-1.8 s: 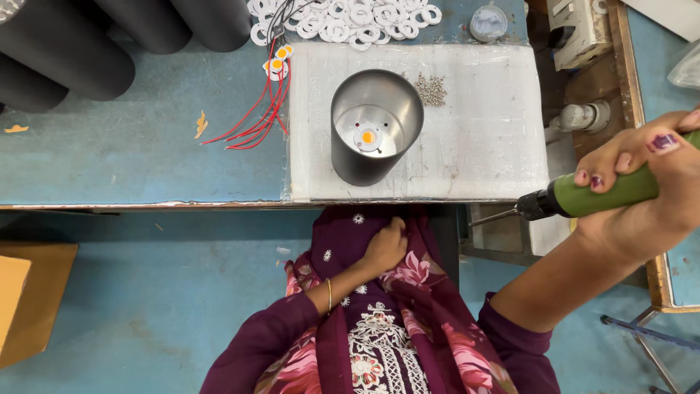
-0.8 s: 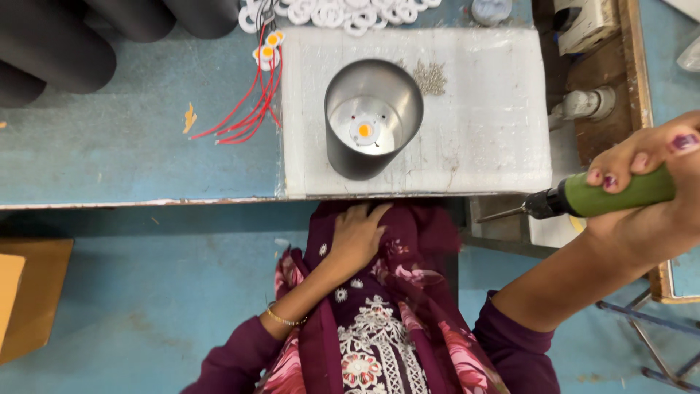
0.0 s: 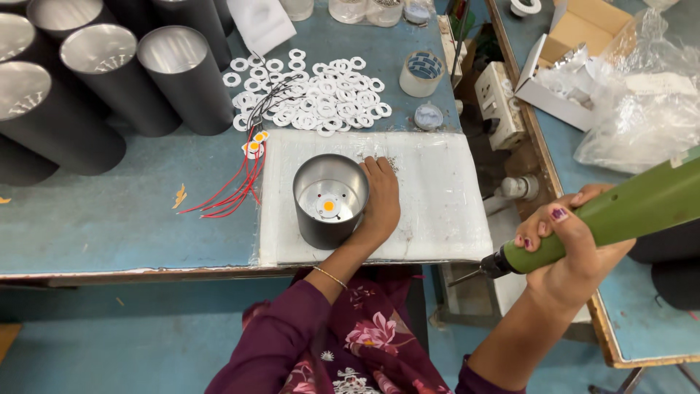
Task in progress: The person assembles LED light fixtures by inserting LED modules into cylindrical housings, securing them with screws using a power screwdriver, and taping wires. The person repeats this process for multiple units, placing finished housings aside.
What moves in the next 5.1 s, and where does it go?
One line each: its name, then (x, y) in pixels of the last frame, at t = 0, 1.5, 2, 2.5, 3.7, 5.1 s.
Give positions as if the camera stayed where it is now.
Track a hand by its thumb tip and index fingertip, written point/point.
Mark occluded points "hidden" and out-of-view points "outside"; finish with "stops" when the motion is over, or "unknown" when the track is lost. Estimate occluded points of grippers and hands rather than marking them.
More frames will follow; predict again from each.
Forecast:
green power screwdriver: (607, 219) (600, 210) (609, 211) (606, 214) (505, 183) (492, 173)
black cylindrical housing: (329, 201) (329, 201) (329, 201) (356, 215) (388, 240) (389, 247)
small screw: hidden (407, 275) (401, 287) (381, 242) (363, 220) hidden
left hand: (378, 189)/(380, 175) (418, 284)/(400, 277) (415, 292)/(376, 246) (379, 248)/(306, 188) (357, 224)/(363, 216) (373, 227)/(374, 226)
right hand: (560, 212)/(575, 210) (555, 200)/(573, 200) (578, 198)/(588, 194) (670, 186)/(660, 170) (508, 159)/(521, 139) (446, 159)/(476, 136)

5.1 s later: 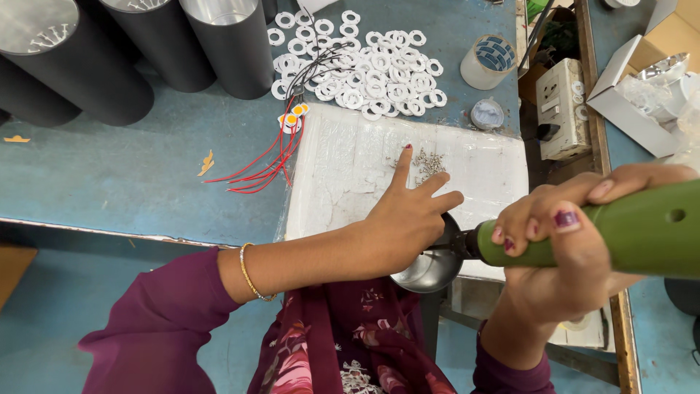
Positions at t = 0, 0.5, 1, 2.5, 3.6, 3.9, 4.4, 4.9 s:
green power screwdriver: (612, 232) (619, 223) (605, 232) (587, 261) outside outside stops
black cylindrical housing: (424, 257) (426, 259) (412, 244) (416, 258) (416, 318) (414, 307) (632, 357) outside
left hand: (418, 239)/(418, 238) (419, 242)/(416, 240) (398, 222)/(450, 201) (398, 231)/(427, 222) (390, 292)/(416, 288) (394, 283)/(394, 287) (498, 318)/(516, 310) (299, 171)/(304, 170)
right hand: (562, 208)/(611, 186) (535, 199)/(570, 193) (536, 204)/(579, 189) (486, 226)/(520, 217) outside (562, 332)/outside (577, 354)/(657, 378) outside

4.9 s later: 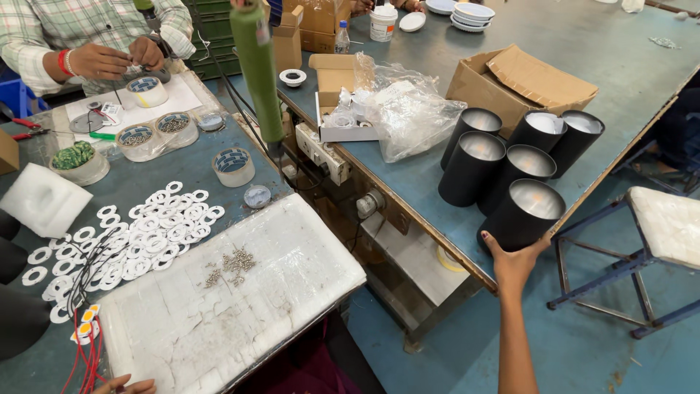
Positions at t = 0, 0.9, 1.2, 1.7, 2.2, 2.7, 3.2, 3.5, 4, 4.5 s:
black cylindrical housing: (22, 322) (22, 322) (22, 322) (2, 325) (209, 333) (226, 311) (214, 318) (199, 328) stops
LED module with red and black wires: hidden hidden hidden hidden hidden hidden hidden (61, 333) (49, 367) (114, 377)
left hand: (139, 360)/(149, 354) (104, 392)/(103, 383) outside (7, 360)/outside outside (86, 378)/(75, 366) (73, 309)/(67, 314) (26, 316)/(25, 319) outside/(21, 391) outside
right hand: (486, 233)/(546, 228) (342, 290)/(337, 280) (276, 295)/(270, 294) (279, 297)/(275, 296) (217, 380)/(205, 339) (233, 367)/(227, 308) (227, 373)/(225, 305) (189, 386)/(241, 300) (259, 275)/(239, 255) (211, 362)/(201, 357)

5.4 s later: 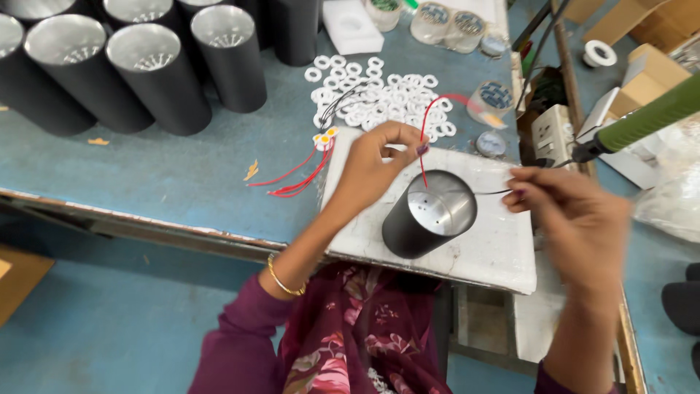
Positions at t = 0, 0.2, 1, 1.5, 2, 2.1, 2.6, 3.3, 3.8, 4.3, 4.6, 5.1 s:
black cylindrical housing: (429, 213) (429, 213) (438, 235) (440, 237) (439, 239) (439, 239) (436, 233) (443, 246) (432, 243) (426, 249) (420, 249) (426, 243)
LED module with red and black wires: (481, 112) (455, 141) (418, 222) (419, 226) (417, 224) (422, 226) (438, 219) (444, 235) (457, 244) (436, 253) (427, 257) (431, 251)
left hand: (420, 150)/(416, 152) (425, 174)/(414, 180) (408, 220)/(418, 208) (408, 224)/(421, 208) (411, 222)/(420, 210) (412, 219)/(421, 209) (419, 204)/(416, 210) (423, 222)/(423, 220) (423, 234)/(429, 228) (425, 240)/(430, 234) (393, 251)/(399, 244) (419, 275)/(438, 242)
right hand: (524, 189)/(520, 172) (486, 202)/(483, 192) (462, 238)/(460, 224) (464, 237)/(460, 224) (451, 240)/(448, 230) (452, 236)/(452, 227) (442, 246)/(447, 236) (453, 239)/(449, 228) (449, 241)/(442, 230) (448, 238)/(444, 230) (439, 242)/(442, 234) (450, 238)/(443, 235)

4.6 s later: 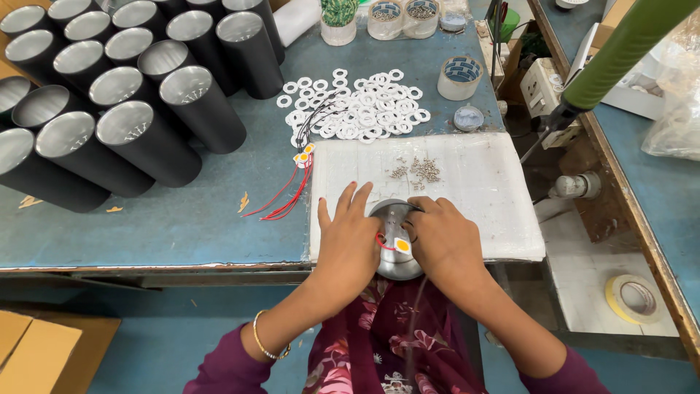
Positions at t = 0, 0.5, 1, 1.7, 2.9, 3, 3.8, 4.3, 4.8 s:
black cylindrical housing: (395, 240) (401, 233) (401, 231) (403, 221) (398, 219) stops
LED module with red and black wires: (402, 245) (407, 239) (410, 218) (397, 216) (396, 201) (398, 199) stops
left hand: (368, 247)/(373, 240) (374, 264)/(386, 229) (381, 220)/(386, 209) (379, 223)/(377, 219) (379, 206)/(379, 199) (380, 204)/(383, 195) (382, 199)/(388, 194) stops
right hand: (410, 229)/(413, 220) (421, 222)/(416, 221) (424, 225)/(417, 217) (419, 216)/(413, 213) (413, 206)/(411, 197) (414, 204)/(413, 196) (472, 127)/(475, 115) (484, 117)/(483, 118) (489, 122)/(487, 114)

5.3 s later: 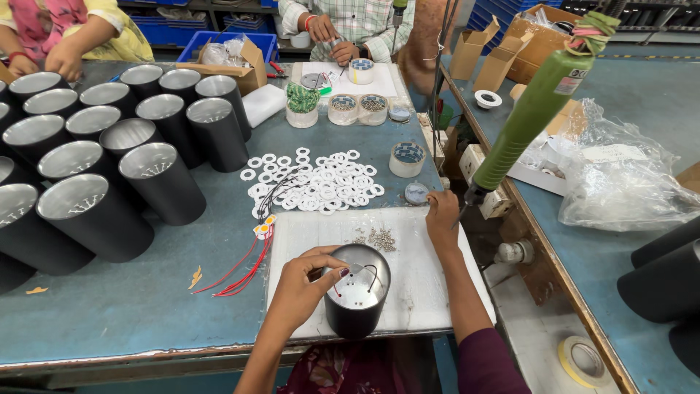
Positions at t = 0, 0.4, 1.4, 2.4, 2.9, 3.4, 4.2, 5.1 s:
small paste applicator stick: (427, 196) (426, 203) (427, 196) (428, 202) (429, 199) (427, 204) (397, 232) (355, 262)
left hand: (343, 274)/(346, 270) (343, 273)/(346, 269) (342, 273)/(346, 270) (343, 274)/(346, 271) (342, 275)/(346, 271) (342, 274)/(347, 270) (341, 275)/(347, 270) (331, 261)/(343, 263)
right hand: (431, 198)/(429, 196) (432, 202)/(429, 200) (428, 196)/(429, 193) (432, 197)/(430, 194) (436, 196)/(435, 195) (431, 201)/(428, 203) (410, 241)/(402, 238) (375, 281)/(373, 270)

